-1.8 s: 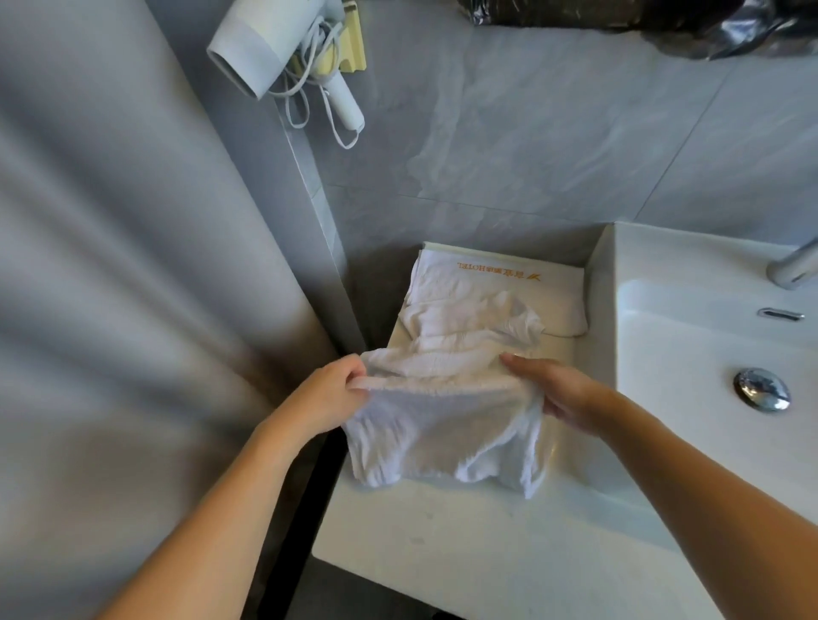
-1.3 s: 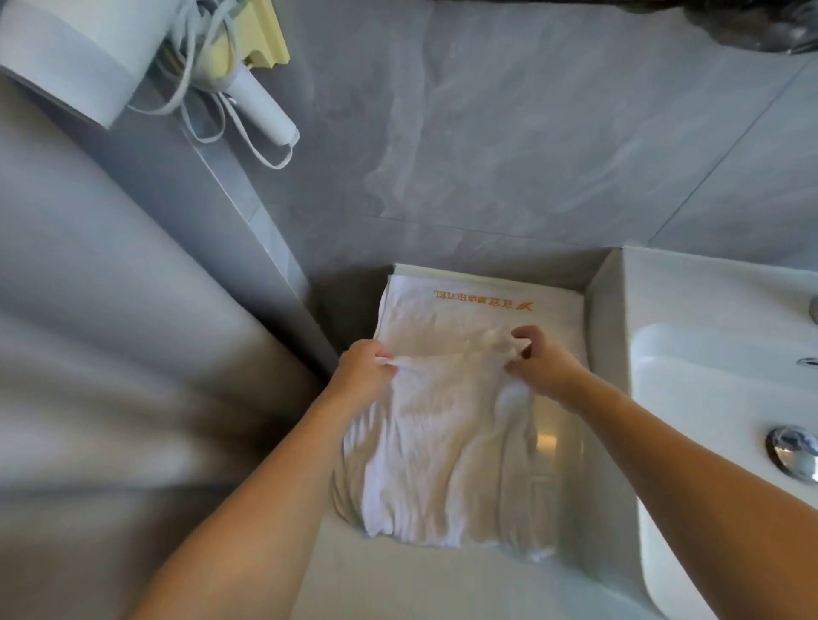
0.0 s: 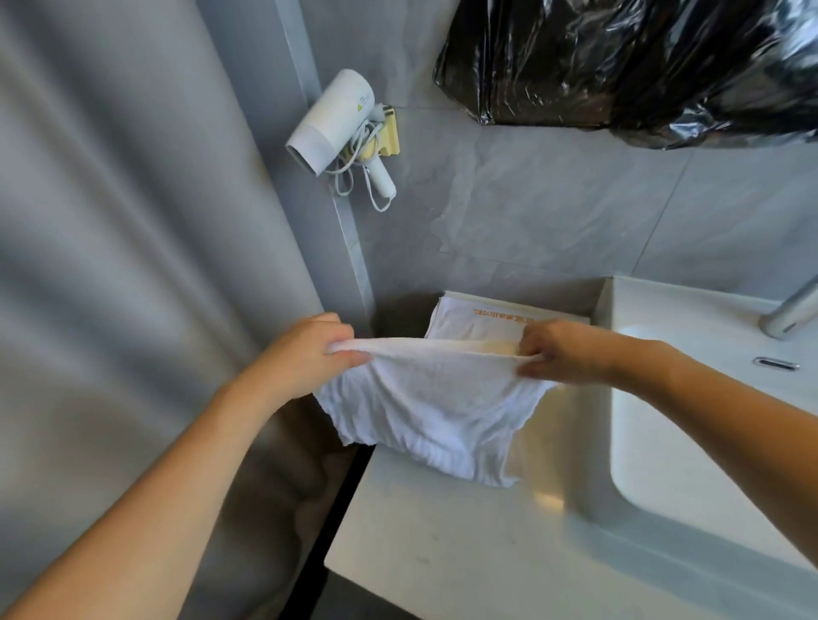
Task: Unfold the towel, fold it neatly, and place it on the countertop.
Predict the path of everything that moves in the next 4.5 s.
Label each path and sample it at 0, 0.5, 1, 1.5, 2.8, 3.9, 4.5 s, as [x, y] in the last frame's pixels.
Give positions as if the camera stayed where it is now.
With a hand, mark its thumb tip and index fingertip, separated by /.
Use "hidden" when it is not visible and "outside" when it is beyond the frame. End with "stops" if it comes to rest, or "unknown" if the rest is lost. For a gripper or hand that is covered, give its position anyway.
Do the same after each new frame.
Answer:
plain white towel: [435, 403] [433, 384] [431, 393] [444, 372] [470, 460] [490, 426] [494, 425]
white towel with orange logo: [486, 323] [486, 323] [486, 323] [486, 323] [486, 323] [486, 323] [504, 328]
left hand: [370, 351]/[337, 361] [324, 297]/[331, 294] [298, 291]/[298, 297] [311, 299]/[323, 274] [388, 441]/[386, 445] [448, 412]/[445, 391] [451, 326]/[453, 333]
right hand: [516, 369]/[531, 367] [545, 313]/[567, 306] [510, 355]/[554, 353] [536, 310]/[561, 300] [565, 448]/[559, 449] [524, 402]/[521, 394] [543, 342]/[542, 344]

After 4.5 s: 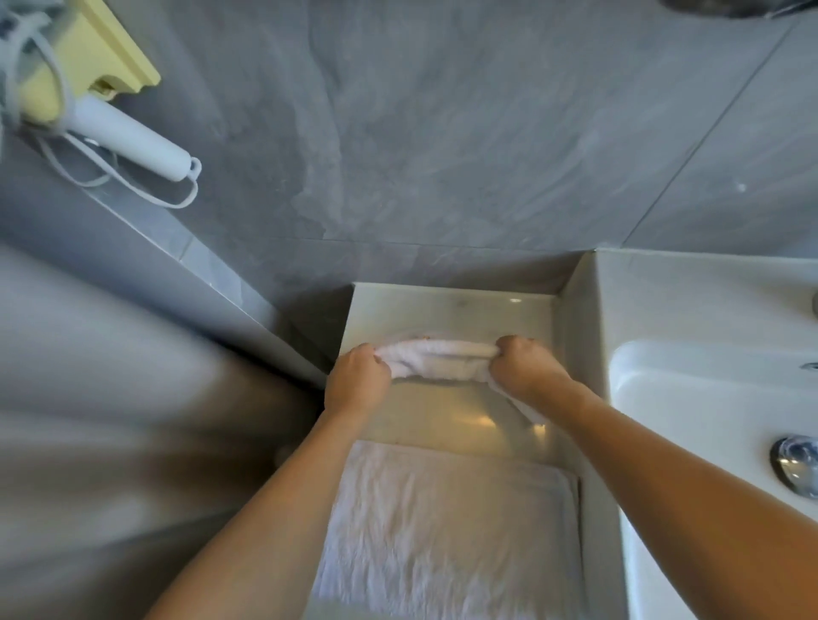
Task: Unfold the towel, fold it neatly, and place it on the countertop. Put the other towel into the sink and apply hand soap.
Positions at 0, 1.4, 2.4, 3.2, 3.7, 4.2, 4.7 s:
white towel with orange logo: [441, 360] outside stops
left hand: [366, 356]/[373, 362] outside outside outside outside outside outside
right hand: [500, 358]/[499, 355] outside outside outside outside outside outside

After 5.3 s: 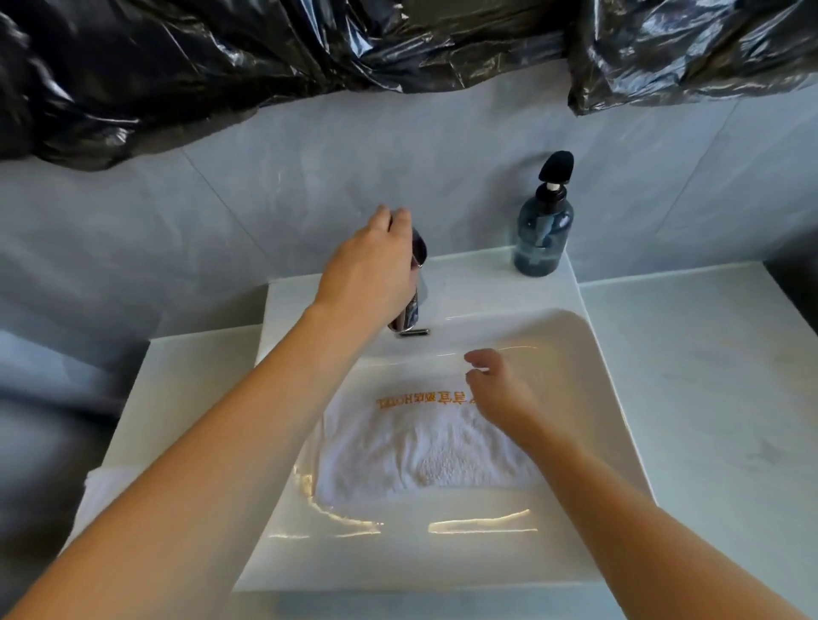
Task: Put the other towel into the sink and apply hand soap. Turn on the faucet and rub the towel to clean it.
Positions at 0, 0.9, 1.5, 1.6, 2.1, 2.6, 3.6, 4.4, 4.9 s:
white towel with orange logo: [424, 441] [428, 448] [429, 463] [433, 462] [425, 475] [433, 452] [421, 442] [423, 432] [427, 443]
chrome faucet lever: [409, 243] [393, 231] stops
left hand: [405, 259]/[399, 209] [398, 407]/[395, 405] [415, 421]/[404, 391] [415, 430]/[400, 412] [419, 397]/[409, 418] [402, 412]/[402, 408] [400, 392]/[395, 411] [394, 383]/[389, 396] [413, 386]/[406, 406]
right hand: [476, 373]/[465, 353] [461, 418]/[463, 388] [469, 402]/[472, 398] [467, 401]/[469, 396] [435, 419]/[451, 439] [442, 365]/[452, 366] [429, 397]/[435, 387] [451, 377]/[452, 381] [439, 377]/[439, 383]

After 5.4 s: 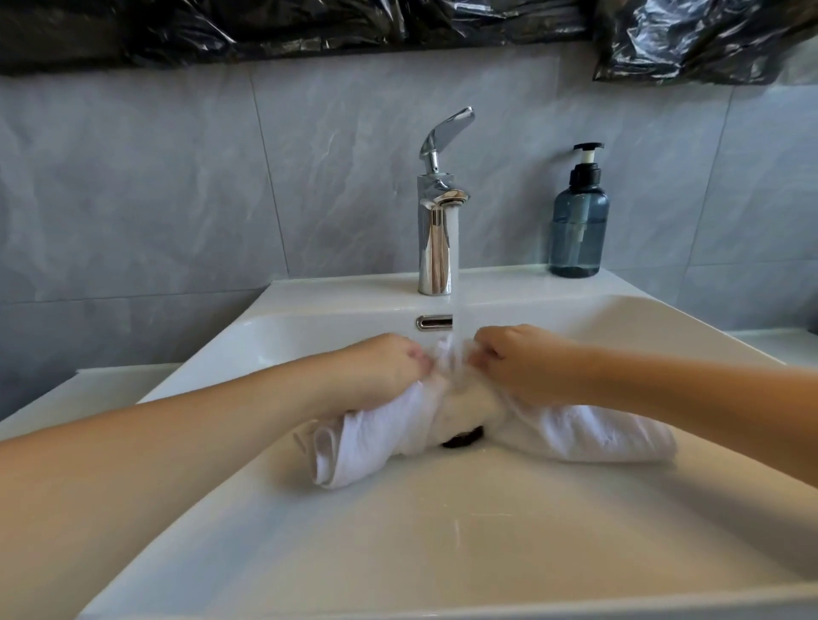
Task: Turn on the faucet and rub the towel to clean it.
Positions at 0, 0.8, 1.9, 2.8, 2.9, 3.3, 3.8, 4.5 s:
white towel with orange logo: [467, 403] [457, 413] [478, 419] [453, 411] [460, 408] [454, 411] [457, 409] [444, 406]
left hand: [425, 353]/[413, 379] [456, 352]/[422, 362] [458, 372]/[443, 383] [435, 355]/[417, 371] [439, 357]/[424, 376] [444, 358]/[427, 379] [432, 362]/[421, 380] [416, 366]/[391, 380]
right hand: [469, 351]/[484, 370] [471, 388]/[465, 368] [486, 368]/[484, 378] [472, 363]/[492, 379] [478, 361]/[495, 379] [471, 365]/[492, 381] [475, 366]/[489, 383] [465, 380]/[475, 386]

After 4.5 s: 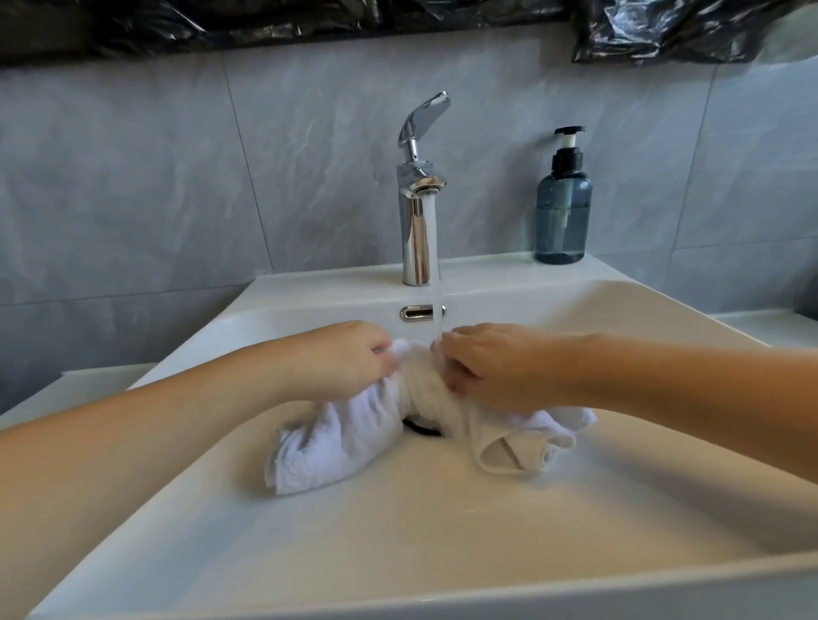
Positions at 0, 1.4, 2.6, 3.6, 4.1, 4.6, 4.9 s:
white towel with orange logo: [428, 396] [460, 424] [480, 415] [449, 412] [450, 409] [450, 400] [457, 402]
left hand: [399, 357]/[374, 372] [436, 394]/[404, 396] [373, 353]/[395, 331] [422, 349]/[420, 370] [400, 360]/[402, 370] [428, 375]/[421, 387] [387, 363]/[411, 356]
right hand: [448, 369]/[458, 375] [449, 382]/[456, 362] [496, 412]/[508, 378] [452, 375]/[466, 379] [450, 377]/[468, 376] [471, 398]/[473, 371] [493, 398]/[501, 398]

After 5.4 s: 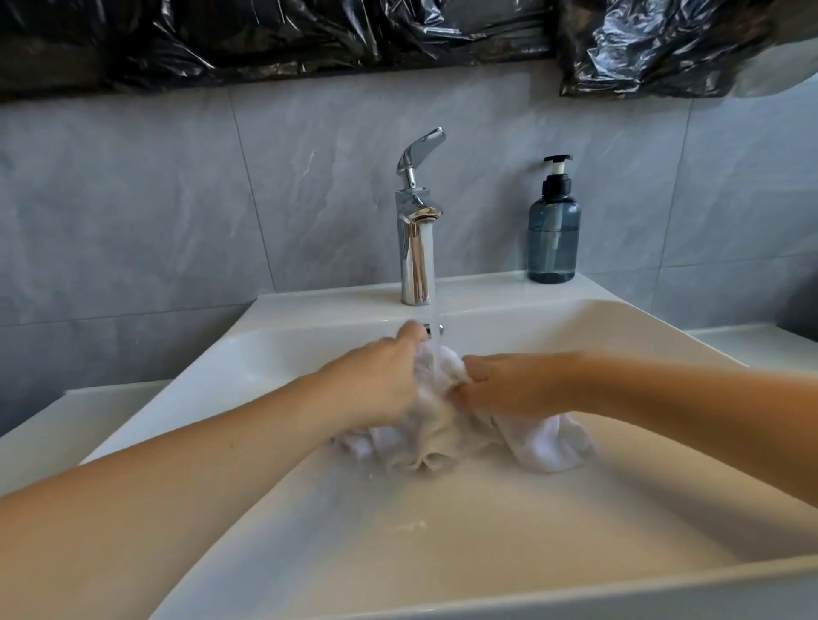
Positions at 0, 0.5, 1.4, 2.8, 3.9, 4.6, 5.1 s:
white towel with orange logo: [447, 419] [452, 425] [421, 425] [434, 424] [456, 446] [452, 443] [450, 441]
left hand: [407, 371]/[412, 360] [430, 377]/[421, 393] [426, 376]/[403, 400] [381, 299]/[379, 306] [418, 362]/[418, 382] [389, 389]/[393, 399] [406, 349]/[403, 367]
right hand: [451, 388]/[465, 391] [468, 395]/[476, 396] [456, 382]/[476, 390] [405, 390]/[432, 382] [467, 378]/[476, 397] [442, 394]/[463, 398] [441, 396]/[442, 385]

